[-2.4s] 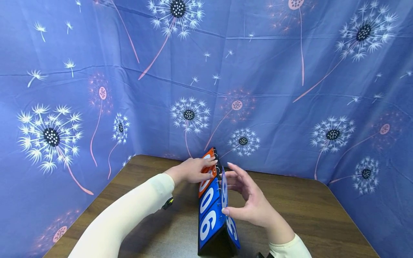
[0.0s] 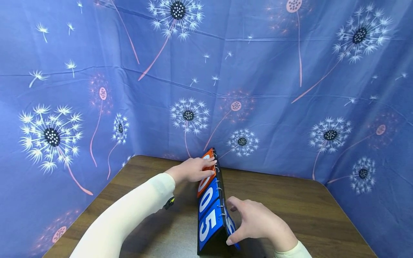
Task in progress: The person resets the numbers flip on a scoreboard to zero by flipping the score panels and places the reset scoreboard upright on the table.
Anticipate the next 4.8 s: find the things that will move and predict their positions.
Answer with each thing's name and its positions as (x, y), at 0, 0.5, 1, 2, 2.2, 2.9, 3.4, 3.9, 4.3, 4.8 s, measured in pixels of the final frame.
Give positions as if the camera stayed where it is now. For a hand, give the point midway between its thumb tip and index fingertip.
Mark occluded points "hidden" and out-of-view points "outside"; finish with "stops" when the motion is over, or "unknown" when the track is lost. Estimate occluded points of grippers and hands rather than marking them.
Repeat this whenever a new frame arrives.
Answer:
right hand: (230, 226) (230, 227) (233, 223) (259, 198) (258, 192) (226, 195) (210, 225) (214, 236) (219, 223) (232, 221)

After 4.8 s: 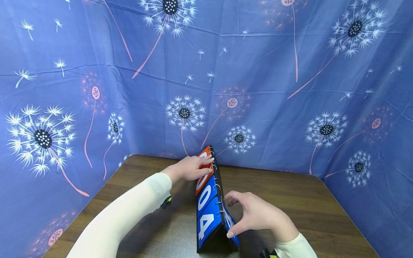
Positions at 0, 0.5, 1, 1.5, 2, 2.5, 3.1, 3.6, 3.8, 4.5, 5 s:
right hand: (230, 219) (228, 223) (228, 222) (231, 220) (235, 218) (249, 202) (253, 178) (236, 180) (220, 189) (211, 228) (216, 221)

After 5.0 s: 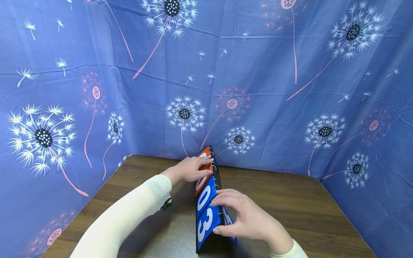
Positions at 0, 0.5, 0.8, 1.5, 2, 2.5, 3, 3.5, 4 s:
right hand: (217, 221) (227, 222) (227, 223) (237, 217) (255, 205) (254, 187) (235, 185) (212, 213) (210, 229)

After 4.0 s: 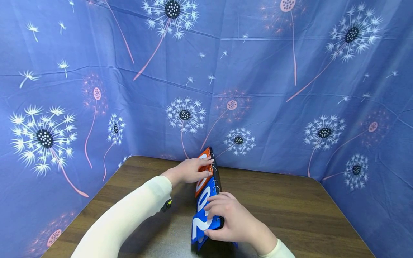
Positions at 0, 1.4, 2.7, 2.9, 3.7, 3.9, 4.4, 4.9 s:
right hand: (211, 230) (229, 221) (253, 203) (256, 194) (221, 194) (211, 210) (209, 227) (220, 212)

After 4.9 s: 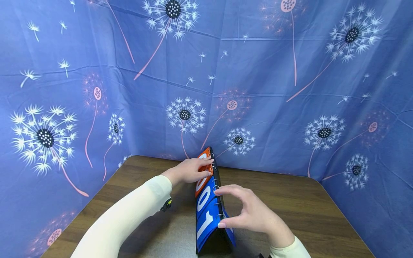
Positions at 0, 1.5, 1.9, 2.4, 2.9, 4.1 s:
right hand: (220, 212) (235, 223) (248, 213) (249, 194) (224, 190) (221, 198)

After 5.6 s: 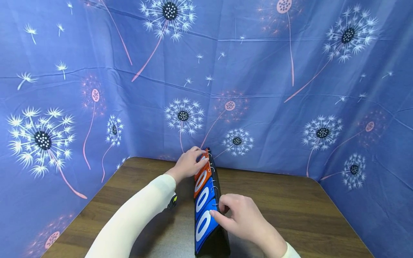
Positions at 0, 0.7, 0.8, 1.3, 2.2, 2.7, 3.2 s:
flip scoreboard with orange and blue number cards: (209, 201) (209, 201) (210, 201) (207, 196) (213, 195) (216, 194) hidden
left hand: (211, 156) (215, 157) (213, 157) (201, 156) (182, 163) (178, 169) unknown
right hand: (221, 217) (223, 221) (227, 222) (246, 213) (262, 188) (263, 179) unknown

